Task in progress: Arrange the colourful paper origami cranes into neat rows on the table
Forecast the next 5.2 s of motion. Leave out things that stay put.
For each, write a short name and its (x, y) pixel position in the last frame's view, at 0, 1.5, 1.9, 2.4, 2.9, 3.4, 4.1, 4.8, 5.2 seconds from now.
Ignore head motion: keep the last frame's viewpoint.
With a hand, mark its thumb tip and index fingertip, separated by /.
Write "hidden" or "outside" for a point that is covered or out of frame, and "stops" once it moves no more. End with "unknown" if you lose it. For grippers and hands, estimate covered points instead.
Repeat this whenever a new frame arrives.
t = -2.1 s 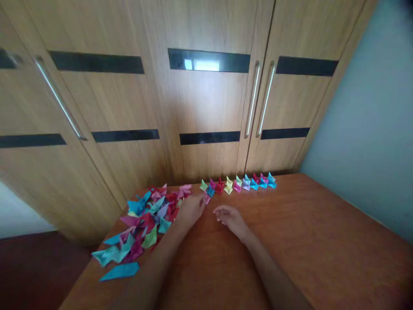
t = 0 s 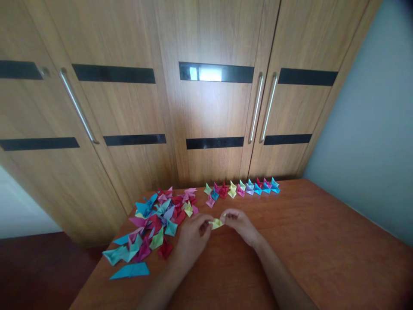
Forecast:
yellow paper origami: (217, 223) (222, 199) stops
red paper origami: (166, 250) (166, 250) (166, 250) (166, 250) (169, 246) (207, 217) (222, 218) (234, 202) (233, 202)
left hand: (209, 226)/(214, 222) (222, 207)/(224, 206) (195, 232)/(198, 230) (163, 260)/(165, 250) (160, 263)/(163, 255) (199, 226)/(203, 224) (215, 221)/(218, 217) (232, 206)/(234, 209) (233, 202)/(233, 204)
right hand: (222, 219)/(222, 221) (234, 208)/(231, 209) (233, 210)/(229, 212) (233, 213)/(229, 212) (232, 213)/(229, 213) (225, 214)/(221, 217) (227, 212)/(225, 214) (243, 207)/(240, 203) (243, 207)/(239, 204)

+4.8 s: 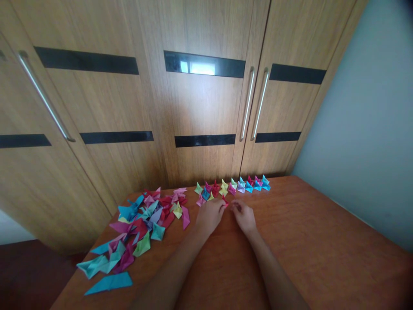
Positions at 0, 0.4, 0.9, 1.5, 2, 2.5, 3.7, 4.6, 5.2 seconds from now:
light green paper origami: (143, 245) (143, 245) (143, 245) (143, 245) (143, 245) (143, 245) (218, 221) (233, 201) (233, 199)
left hand: (223, 206)/(225, 209) (224, 202)/(224, 204) (223, 200)/(224, 202) (198, 224)/(203, 223) (139, 250)/(143, 241) (134, 258)/(140, 250) (211, 226)/(216, 224) (231, 204)/(233, 207) (233, 199)/(233, 202)
right hand: (235, 206)/(231, 203) (234, 207)/(230, 203) (234, 207)/(230, 204) (230, 209)/(226, 207) (220, 218)/(217, 221) (220, 219)/(217, 221) (221, 216)/(220, 216) (241, 205)/(237, 206) (241, 206)/(236, 207)

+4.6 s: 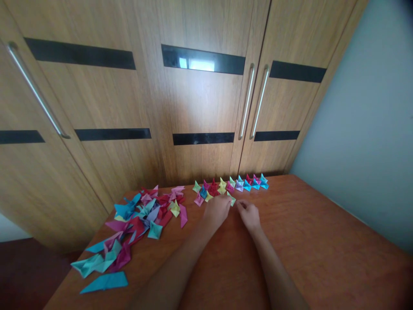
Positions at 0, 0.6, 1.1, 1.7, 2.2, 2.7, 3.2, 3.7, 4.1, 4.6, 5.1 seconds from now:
pale teal paper origami: (155, 231) (155, 231) (155, 231) (155, 231) (155, 231) (155, 231) (154, 228) (159, 228) (183, 232) (199, 220) (240, 196)
left hand: (229, 202)/(231, 206) (231, 198)/(231, 201) (207, 239)/(211, 243) (191, 255)/(195, 263) (183, 247)/(190, 250) (158, 239)/(156, 237) (157, 240)/(160, 241) (159, 239)/(161, 240) (172, 244)/(180, 240) (175, 244)/(183, 238) (176, 243)/(182, 240)
right hand: (239, 203)/(235, 204) (239, 205)/(234, 205) (232, 204)/(233, 203) (230, 200)/(232, 201) (231, 203)/(233, 206) (228, 206)/(230, 212) (228, 206)/(230, 212) (228, 206)/(229, 211) (198, 226)/(196, 222) (207, 219)/(209, 222) (244, 200)/(245, 201)

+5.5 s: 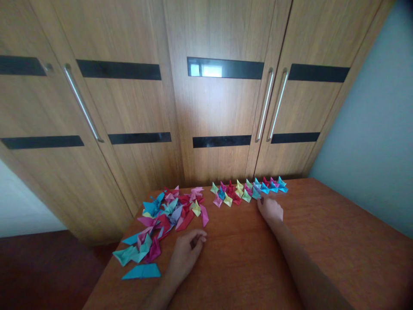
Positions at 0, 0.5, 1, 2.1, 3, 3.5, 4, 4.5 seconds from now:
crimson paper origami: (164, 223) (164, 223) hidden hidden (153, 225) (207, 241) (221, 222) (272, 197)
left hand: (202, 239)/(207, 238) (201, 242)/(208, 239) (178, 226)/(182, 221) (163, 228)/(167, 222) (160, 220)/(160, 212) (205, 237)/(208, 245) (203, 235)/(207, 240) (208, 242)/(212, 249)
right hand: (259, 200)/(261, 198) (259, 203)/(262, 205) (256, 212)/(258, 218) (257, 212)/(259, 217) (257, 212)/(258, 216) (218, 241)/(214, 229) (230, 223)/(228, 225) (274, 199)/(276, 199)

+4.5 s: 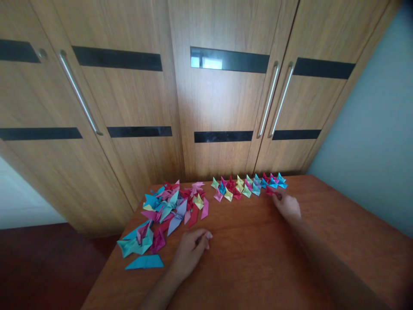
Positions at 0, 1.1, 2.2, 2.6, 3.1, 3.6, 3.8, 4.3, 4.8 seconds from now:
magenta paper origami: (159, 240) (159, 240) (159, 240) (162, 240) (197, 226) (227, 224) (230, 215) (279, 186) (273, 189)
left hand: (209, 234)/(213, 240) (210, 235)/(213, 243) (149, 252)/(150, 244) (159, 250)/(162, 245) (188, 239)/(193, 238) (218, 226)/(225, 227) (215, 225)/(218, 217) (214, 229)/(219, 228) (213, 231)/(220, 229)
right hand: (273, 194)/(275, 194) (270, 193)/(272, 193) (244, 205)/(244, 209) (244, 205)/(244, 210) (242, 209)/(241, 213) (232, 221)/(230, 221) (236, 215)/(235, 215) (281, 187)/(281, 188) (277, 192)/(279, 193)

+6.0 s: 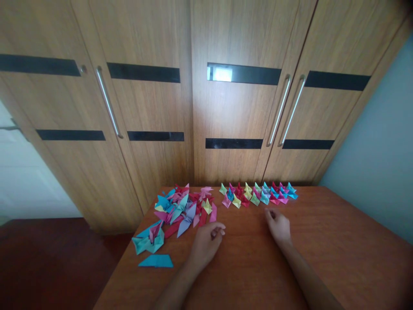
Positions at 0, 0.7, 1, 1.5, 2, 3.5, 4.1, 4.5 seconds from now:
mint green paper origami: (143, 245) (143, 245) (145, 248) (159, 239) (228, 229) (293, 198) stops
left hand: (219, 233)/(226, 229) (143, 238)/(144, 232) (137, 251)/(143, 241) (154, 243)/(154, 238) (219, 230)/(225, 226) (224, 237)/(230, 233) stops
right hand: (267, 210)/(265, 212) (264, 212)/(262, 215) (264, 211)/(262, 215) (263, 211)/(262, 216) (250, 222)/(247, 220) (296, 203)/(298, 204) (296, 202)/(300, 202) (277, 208)/(275, 211)

